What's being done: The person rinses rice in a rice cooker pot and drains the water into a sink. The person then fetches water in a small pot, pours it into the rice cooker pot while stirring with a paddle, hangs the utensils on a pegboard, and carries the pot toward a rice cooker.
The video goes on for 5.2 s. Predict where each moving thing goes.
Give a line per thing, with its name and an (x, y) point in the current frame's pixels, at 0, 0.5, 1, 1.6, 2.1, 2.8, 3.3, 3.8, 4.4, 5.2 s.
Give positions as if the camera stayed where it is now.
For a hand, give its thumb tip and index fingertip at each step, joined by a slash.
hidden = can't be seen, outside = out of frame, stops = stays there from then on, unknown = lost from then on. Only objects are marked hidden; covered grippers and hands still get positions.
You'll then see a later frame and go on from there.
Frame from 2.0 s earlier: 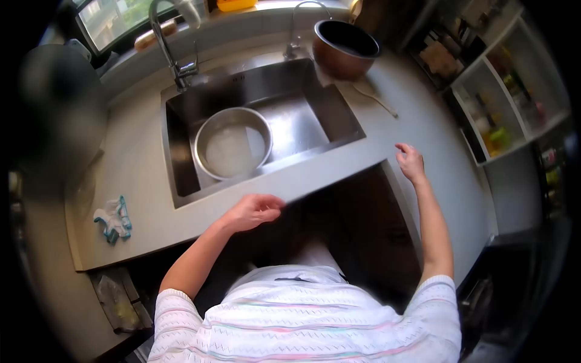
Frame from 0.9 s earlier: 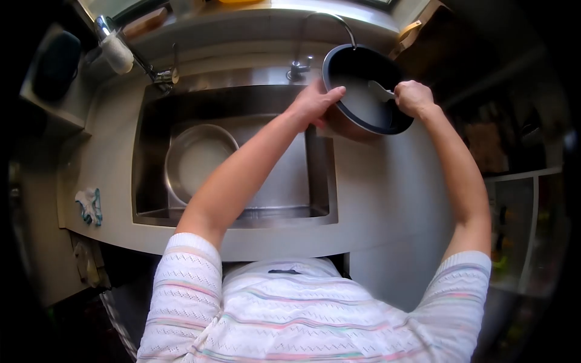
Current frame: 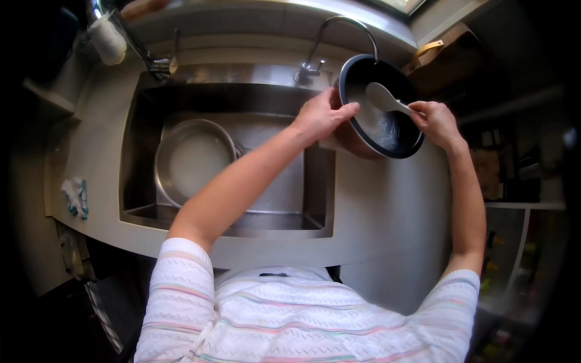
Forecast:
dark rice cooker pot: (379, 107) (379, 106) (376, 116) (305, 177) (265, 171) (250, 171) (247, 173) (244, 175) (256, 173) (233, 182)
white rice paddle: (390, 102) (419, 94) (438, 104) (334, 110) (229, 83) (194, 75) (185, 73) (179, 71) (175, 75) (170, 80)
left hand: (358, 106)/(338, 93) (349, 95)/(347, 87) (328, 108)/(333, 97) (226, 196)/(238, 186) (202, 204)/(213, 197) (196, 205)/(206, 198) (197, 208)/(208, 198) (196, 208)/(206, 199) (196, 209)/(206, 202) (195, 211)/(204, 205)
right hand: (413, 116)/(409, 110) (421, 116)/(429, 118) (424, 129)/(423, 134) (347, 155)/(353, 158) (263, 127)/(274, 132) (231, 120)/(245, 125) (222, 119)/(237, 124) (218, 119)/(232, 122) unknown

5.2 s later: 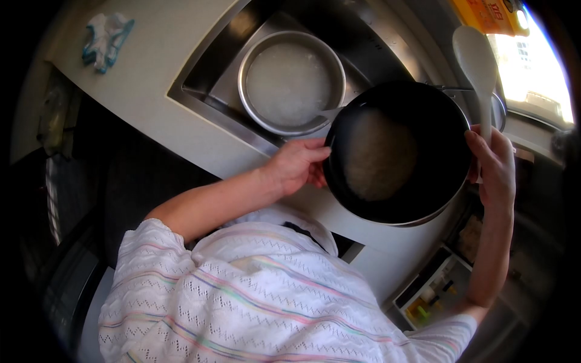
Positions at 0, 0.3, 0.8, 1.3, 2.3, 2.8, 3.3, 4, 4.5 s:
dark rice cooker pot: (399, 153) (397, 152) (396, 151) (393, 149) (423, 159) (467, 164) stops
white rice paddle: (480, 80) (476, 77) (473, 73) (468, 72) (468, 183) (486, 195) (484, 175) (458, 165) (457, 170)
small chrome tap lever: (454, 99) (454, 99) (454, 99) (454, 99) (454, 99) (451, 99) (449, 100) (451, 112) (451, 112)
left hand: (328, 148)/(340, 148) (329, 148)/(339, 148) (327, 147)/(337, 149) (326, 146)/(335, 147) (420, 125)/(418, 114) (474, 137)/(473, 133) (452, 106)/(460, 96) (470, 142)/(461, 146) (471, 145)/(462, 147)
right hand: (470, 130)/(467, 134) (467, 126)/(465, 131) (465, 122)/(462, 128) (461, 119)/(459, 125) (449, 193)/(445, 191) (473, 195)/(470, 195) (480, 196)/(479, 192) (466, 184)/(463, 179) (465, 186)/(461, 183)

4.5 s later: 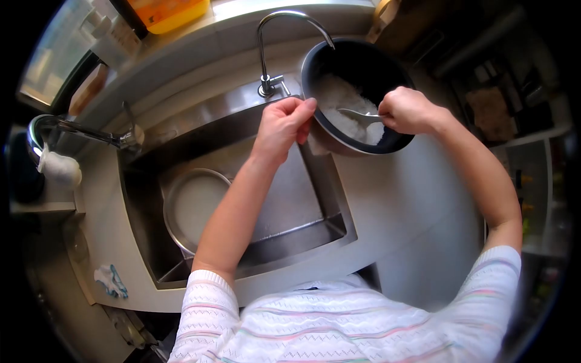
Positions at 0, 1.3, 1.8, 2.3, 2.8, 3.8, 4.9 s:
white rice paddle: (363, 117) (341, 107) (359, 79) (341, 88) (340, 97) (369, 89) (371, 81)
right hand: (393, 118)/(388, 118) (376, 109)/(370, 110) (380, 97)/(376, 98) (372, 105)/(366, 100) (371, 102)/(365, 102) (394, 97)/(390, 97) (400, 83)/(396, 85)

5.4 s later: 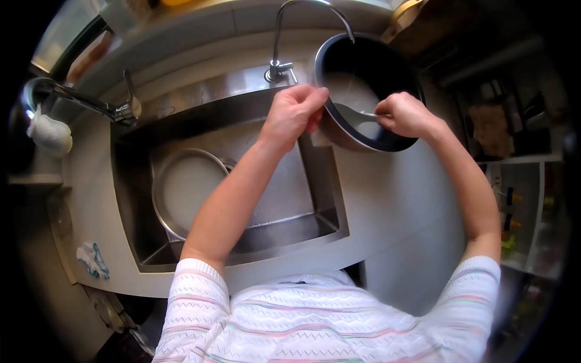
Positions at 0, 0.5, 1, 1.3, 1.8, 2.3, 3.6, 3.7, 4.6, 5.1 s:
white rice paddle: (359, 114) (361, 118) (364, 117) (377, 88) (364, 120) (364, 115) (386, 104) (391, 112) (388, 180) (385, 181)
left hand: (326, 89)/(323, 104) (326, 89)/(321, 104) (326, 90)/(322, 105) (326, 89)/(322, 105) (327, 90)/(322, 105) (325, 89)/(322, 104) (308, 122)/(309, 131) (301, 150)/(300, 155) (283, 244)/(282, 223) (236, 301)/(232, 295)
right hand: (381, 116)/(377, 112) (391, 125)/(385, 124) (399, 120)/(393, 120) (404, 96)/(398, 95) (402, 125)/(393, 121) (397, 120)/(390, 118) (421, 113)/(411, 112) (426, 118)/(419, 116) (399, 203)/(403, 197) (393, 198)/(399, 187)

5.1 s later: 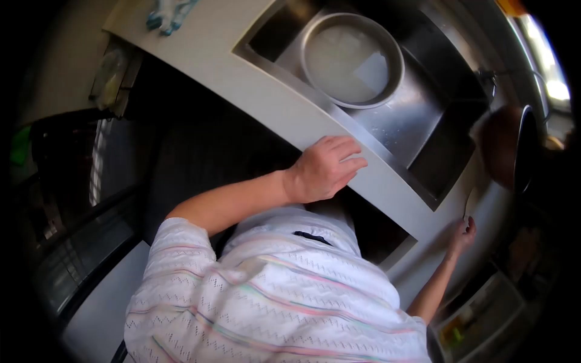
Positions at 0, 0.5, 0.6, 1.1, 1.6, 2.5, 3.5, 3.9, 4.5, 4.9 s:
left hand: (351, 173)/(364, 163) (154, 180)/(148, 167) (140, 177)/(137, 167) (91, 192)/(98, 189) (72, 181)/(74, 178) (77, 146)/(78, 147) (69, 62)/(71, 66) (71, 22)/(73, 23) unknown
right hand: (464, 220)/(470, 218) (134, 157)/(143, 138) (105, 168)/(117, 156) (99, 197)/(95, 202) (72, 188)/(72, 189) (62, 86)/(65, 85) (70, 27)/(73, 26) (99, 1)/(101, 1) unknown

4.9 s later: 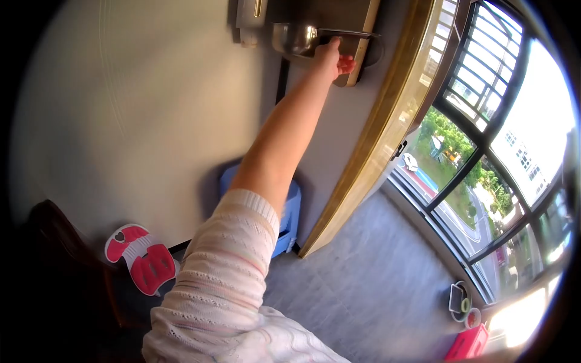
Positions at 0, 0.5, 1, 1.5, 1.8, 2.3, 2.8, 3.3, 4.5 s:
small steel saucepan: (296, 38) (299, 40) (297, 39) (293, 37) (292, 36) (292, 32) (286, 28) (317, 43) hidden
left hand: (336, 36)/(339, 48) (351, 23)/(353, 34) (351, 28)/(352, 32) (346, 28)/(344, 32) (342, 26)/(339, 31) (336, 23)/(335, 30) (326, 17)/(323, 23) (328, 50)/(330, 60) unknown

